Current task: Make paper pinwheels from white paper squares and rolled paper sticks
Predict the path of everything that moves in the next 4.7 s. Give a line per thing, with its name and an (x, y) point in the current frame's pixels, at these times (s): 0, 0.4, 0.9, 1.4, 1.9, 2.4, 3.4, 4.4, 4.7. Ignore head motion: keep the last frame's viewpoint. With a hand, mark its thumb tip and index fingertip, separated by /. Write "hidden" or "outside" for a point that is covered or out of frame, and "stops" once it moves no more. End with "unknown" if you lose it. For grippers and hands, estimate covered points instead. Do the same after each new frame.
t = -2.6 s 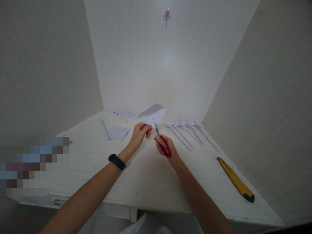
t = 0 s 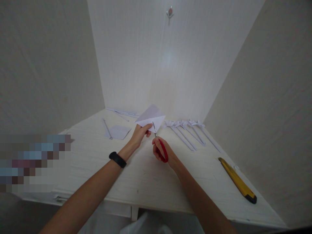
white paper square with diagonal slits: (151, 118) (152, 119) (152, 119) (154, 120) (154, 121) (155, 121) (157, 121) (160, 124) (160, 123)
left hand: (153, 125)/(151, 127) (154, 126)/(152, 126) (154, 126)/(152, 127) (155, 127)/(153, 126) (156, 127)/(155, 125) (156, 127)/(155, 126) (157, 128)/(155, 131) (160, 133)/(154, 139) (160, 133)/(154, 139)
right hand: (155, 138)/(153, 144) (151, 139)/(154, 147) (152, 139)/(156, 149) (155, 138)/(155, 151) (153, 137)/(154, 150) (153, 138)/(154, 148) (150, 138)/(151, 144) (154, 138)/(157, 149) (154, 138)/(158, 149)

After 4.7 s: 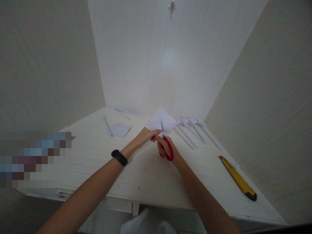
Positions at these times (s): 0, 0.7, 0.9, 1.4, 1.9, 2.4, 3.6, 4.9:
white paper square with diagonal slits: (161, 121) (160, 120) (153, 117) (146, 116) (150, 121) (156, 127) (157, 153) (157, 156)
red-handled scissors: (164, 140) (164, 140) (161, 141) (162, 139) (162, 141) (173, 131) (165, 136) (165, 135)
left hand: (161, 131)/(156, 137) (160, 128)/(156, 135) (154, 121)/(150, 128) (148, 121)/(146, 119) (150, 122)/(148, 118) (157, 128)/(156, 124) (159, 139)/(160, 139) (161, 141)/(158, 142)
right hand: (156, 135)/(160, 146) (154, 136)/(154, 144) (151, 139)/(153, 141) (161, 142)/(162, 138) (163, 144)/(162, 139) (167, 130)/(171, 127) (162, 139)/(163, 132) (161, 139)/(161, 133)

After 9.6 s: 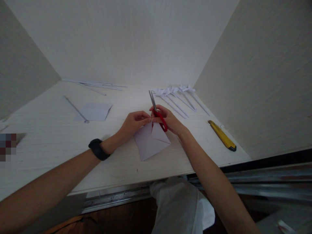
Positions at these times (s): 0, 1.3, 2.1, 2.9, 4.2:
white paper square with diagonal slits: (151, 138) (147, 131) (134, 127) stops
left hand: (153, 120)/(151, 121) (148, 113)/(148, 114) (144, 109)/(143, 110) stops

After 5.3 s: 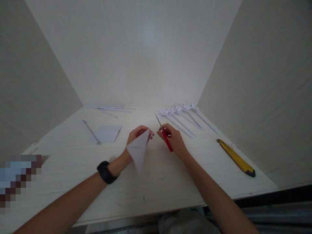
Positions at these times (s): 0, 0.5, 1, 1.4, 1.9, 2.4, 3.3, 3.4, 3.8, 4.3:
white paper square with diagonal slits: (138, 149) (153, 153) (155, 154) (152, 146) (152, 146) (153, 146) (158, 147) (158, 147) (157, 149) (159, 150)
left hand: (153, 133)/(150, 133) (154, 136)/(152, 132) (155, 137)/(153, 132) (149, 133)/(147, 128) (148, 132)/(146, 128) (147, 130)/(146, 128) (149, 133)/(146, 128) (148, 132)/(146, 129) (150, 133)/(150, 130) (154, 140)/(156, 137)
right hand: (157, 132)/(160, 132) (157, 136)/(158, 129) (159, 140)/(159, 130) (161, 136)/(163, 129) (163, 136)/(162, 130) (164, 137)/(163, 130) (165, 135)/(165, 129) (165, 135)/(165, 129) (161, 137)/(160, 129) (160, 135)/(162, 128)

